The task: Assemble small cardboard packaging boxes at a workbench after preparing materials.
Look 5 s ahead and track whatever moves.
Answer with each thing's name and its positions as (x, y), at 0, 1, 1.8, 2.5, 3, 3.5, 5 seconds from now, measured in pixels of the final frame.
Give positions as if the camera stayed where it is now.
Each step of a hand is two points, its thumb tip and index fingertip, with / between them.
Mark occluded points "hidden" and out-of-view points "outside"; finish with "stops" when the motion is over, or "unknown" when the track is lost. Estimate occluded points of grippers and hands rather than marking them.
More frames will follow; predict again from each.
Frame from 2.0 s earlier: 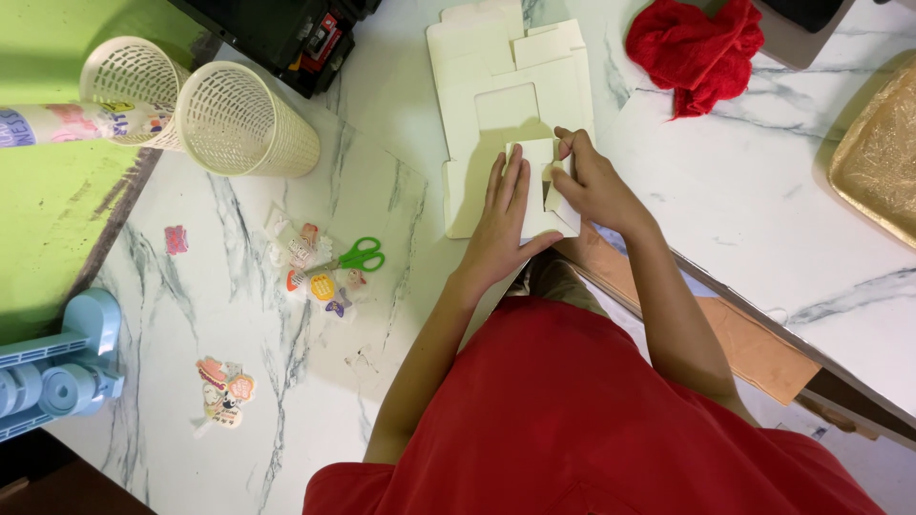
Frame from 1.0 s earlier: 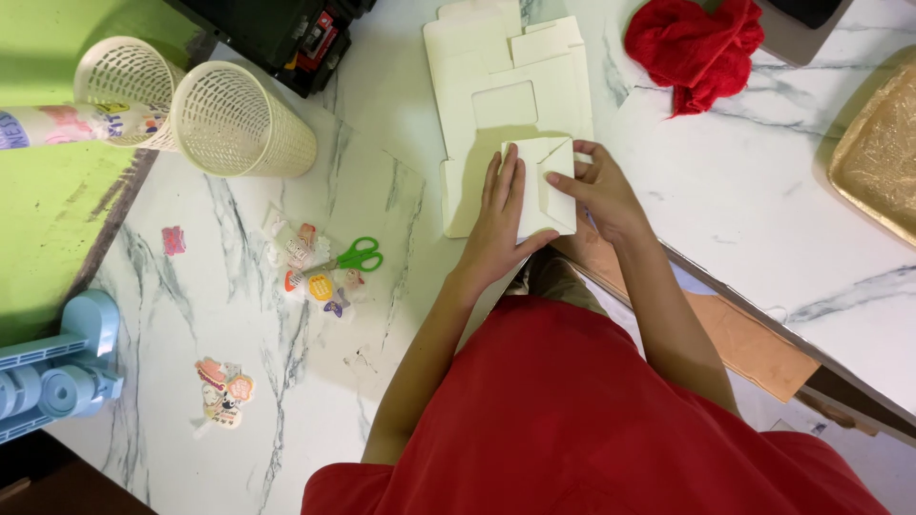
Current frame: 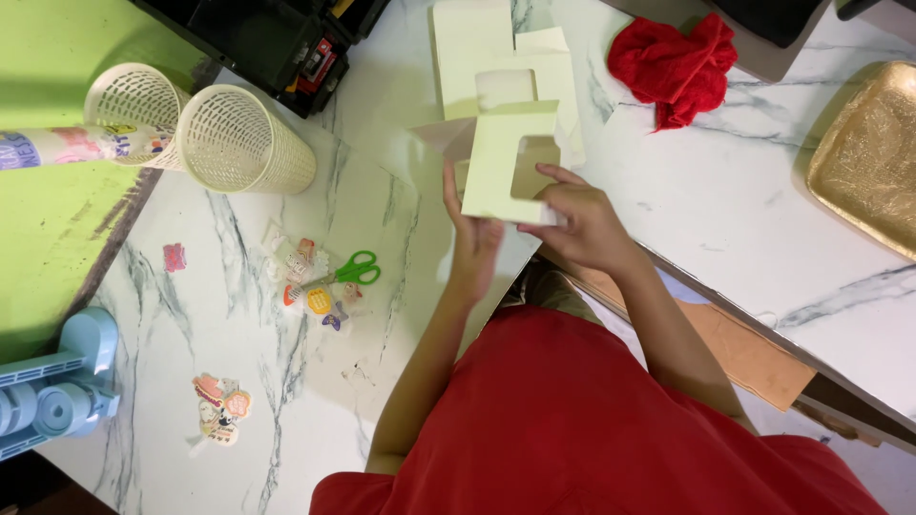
white cardboard window box: (504, 164) (436, 182) (402, 227) (306, 155) (329, 145) stops
white cardboard window box: (498, 79) (498, 79) (498, 79) (498, 79) (469, 90) (468, 117) (504, 216)
left hand: (507, 224)/(450, 169) (453, 236)/(400, 182) (373, 259)/(329, 254) (326, 199)/(291, 180) (368, 241)/(313, 232) (450, 219)/(429, 190) (509, 289)/(457, 181)
right hand: (526, 224)/(532, 206) (498, 209)/(479, 192) (465, 228)/(465, 194) (383, 159)/(377, 131) (469, 168)/(463, 116) (482, 199)/(488, 132) (549, 165)/(517, 144)

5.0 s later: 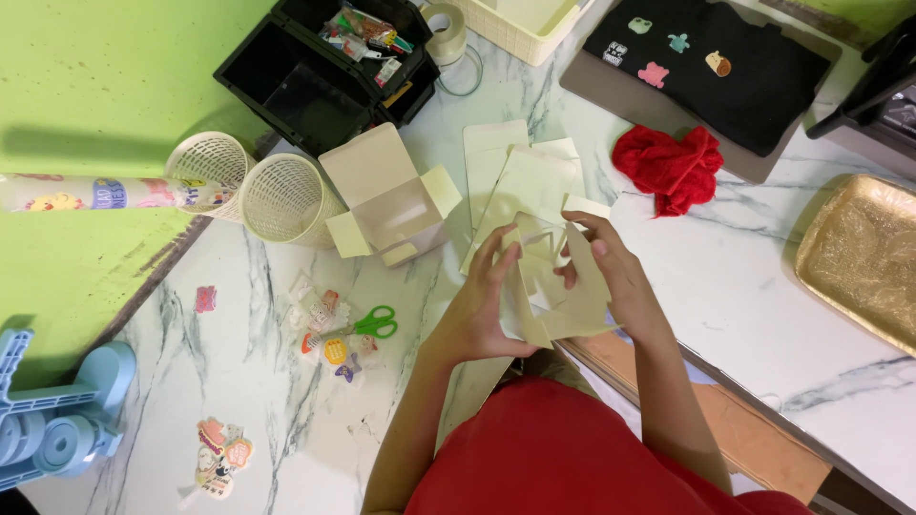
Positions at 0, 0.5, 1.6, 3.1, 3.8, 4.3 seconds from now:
white cardboard window box: (551, 279) (532, 273) (543, 275) (537, 281) (496, 274) (520, 262)
left hand: (541, 348)/(515, 243) (531, 339)/(501, 240) (534, 334)/(543, 266) (537, 308)/(528, 240) (506, 304)/(495, 243) (515, 297)/(505, 234)
right hand: (598, 240)/(565, 218) (557, 315)/(559, 238) (587, 284)/(562, 224) (571, 294)/(544, 239) (535, 299)/(529, 239) (578, 273)/(568, 224)

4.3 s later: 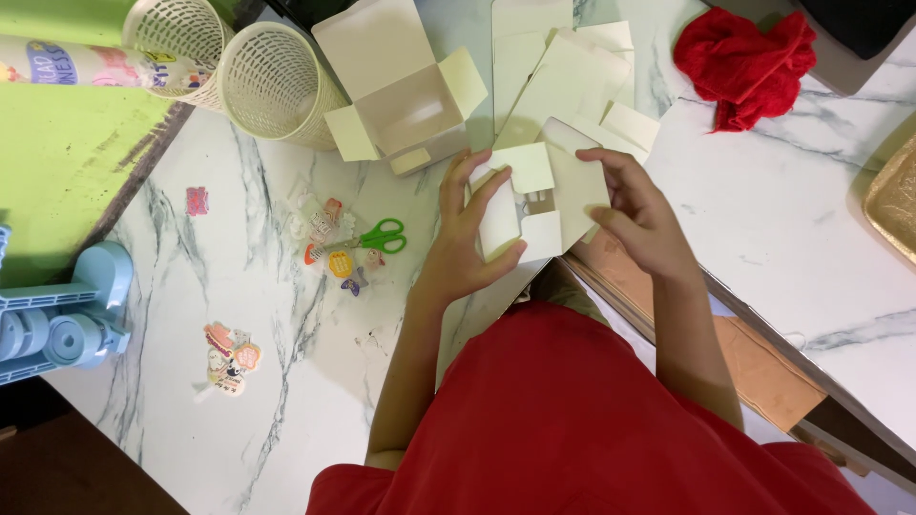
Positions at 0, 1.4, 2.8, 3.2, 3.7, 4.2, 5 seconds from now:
white cardboard window box: (405, 103) (405, 103) (405, 103) (405, 103) (405, 103) (406, 107) (478, 142)
white cardboard window box: (527, 200) (506, 206) (510, 199) (513, 200) (514, 196) (522, 200) (629, 166)
left hand: (521, 245)/(507, 172) (518, 226)/(495, 164) (518, 224)/(497, 163) (520, 223)/(495, 164) (542, 238)/(488, 152) (442, 183)/(424, 160) (454, 139)/(455, 154)
right hand: (593, 214)/(583, 156) (506, 204)/(503, 176) (513, 195)/(520, 170) (514, 194)/(511, 170) (520, 169)/(509, 161) (545, 167)/(539, 156) (653, 151)/(655, 102)

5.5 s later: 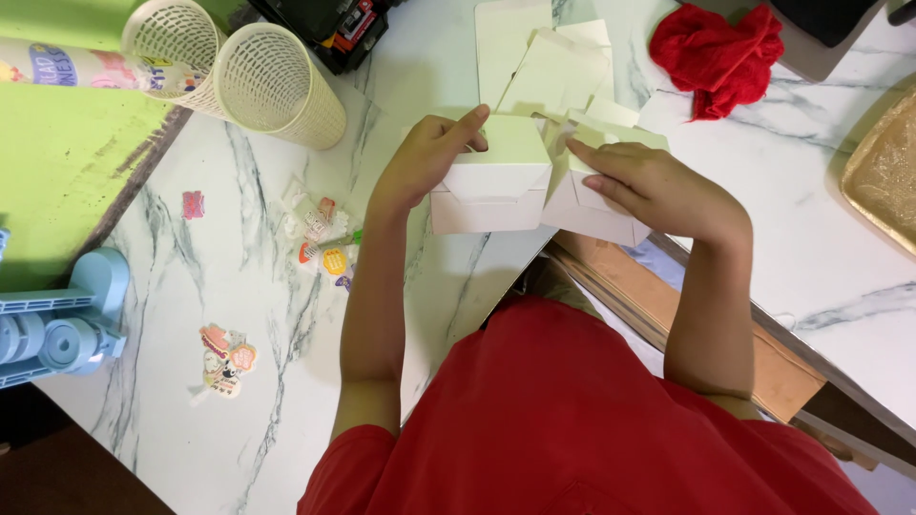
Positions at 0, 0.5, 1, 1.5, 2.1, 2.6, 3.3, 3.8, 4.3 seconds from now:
white cardboard window box: (491, 172) (489, 170) (488, 168) (487, 168) (488, 168) (487, 166) (464, 131) (451, 188) (457, 217)
white cardboard window box: (601, 183) (596, 184) (597, 179) (595, 179) (596, 179) (595, 172) (586, 120) (588, 120) (599, 97)
left hand: (481, 111)/(480, 153) (480, 103)/(479, 147) (478, 101)/(479, 145) (477, 103)/(478, 147) (477, 102)/(478, 144) (473, 99)/(477, 141) (419, 80)/(429, 91) (423, 92)/(440, 137) (471, 117)/(473, 172)
right hand: (591, 182)/(569, 139) (569, 167)/(544, 145) (567, 162)/(542, 143) (564, 158)/(538, 142) (565, 159)/(542, 143) (565, 145)/(544, 131) (578, 74)/(576, 75) (618, 73)/(596, 49) (579, 105)/(580, 61)

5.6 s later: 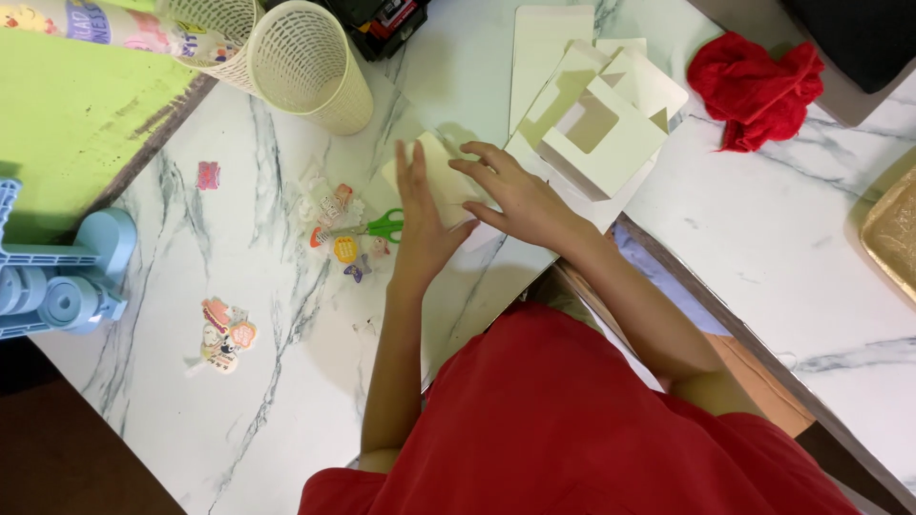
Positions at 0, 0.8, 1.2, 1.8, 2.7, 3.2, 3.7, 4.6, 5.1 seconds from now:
white cardboard window box: (448, 189) (459, 186) (464, 182) (467, 189) (468, 180) (463, 179) (460, 177) (452, 188) (451, 192)
left hand: (477, 219)/(407, 141) (476, 230)/(429, 133) (480, 236)/(422, 133) (482, 243)/(468, 167) (479, 220)/(439, 146) (479, 217)/(446, 154) (480, 210)/(473, 203) (493, 222)/(421, 155) (493, 222)/(419, 155)
right hand: (469, 209)/(456, 163) (494, 185)/(457, 156) (489, 163)/(465, 140) (470, 137)/(464, 121) (518, 195)/(507, 185) (492, 183)/(488, 152) (488, 176)/(489, 151) (447, 194)/(442, 159) (455, 187)/(438, 149)

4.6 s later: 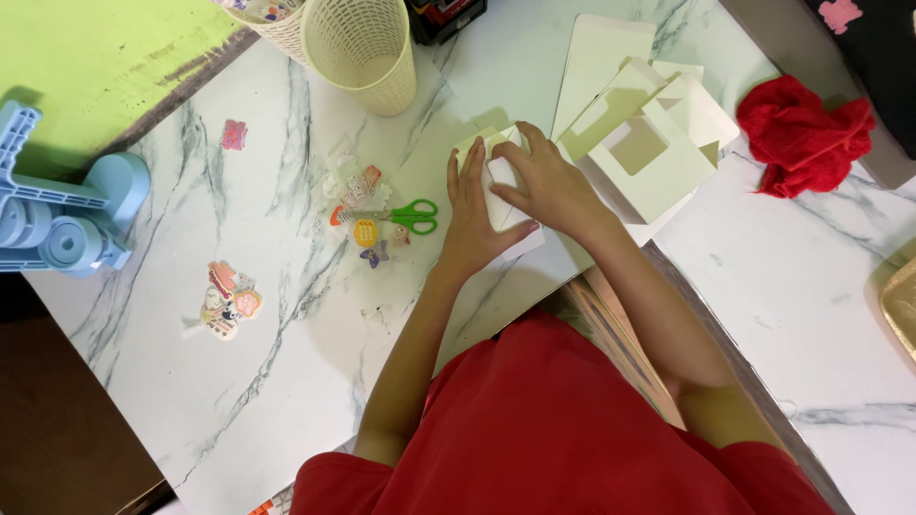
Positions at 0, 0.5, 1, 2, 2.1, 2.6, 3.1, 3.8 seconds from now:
white cardboard window box: (504, 186) (500, 189) (508, 182) (512, 182) (511, 182) (504, 182) (518, 137) (498, 112)
left hand: (537, 227)/(480, 148) (537, 227)/(478, 147) (536, 228)/(478, 146) (544, 229)/(480, 145) (544, 231)/(482, 144) (531, 237)/(449, 152) (477, 178)/(477, 150) (476, 160)/(437, 118)
right hand: (498, 191)/(499, 155) (505, 185)/(496, 144) (498, 176)/(519, 112) (515, 155)/(510, 133) (513, 155)/(513, 135) (514, 179)/(510, 117) (508, 223)/(480, 211) (526, 185)/(520, 133)

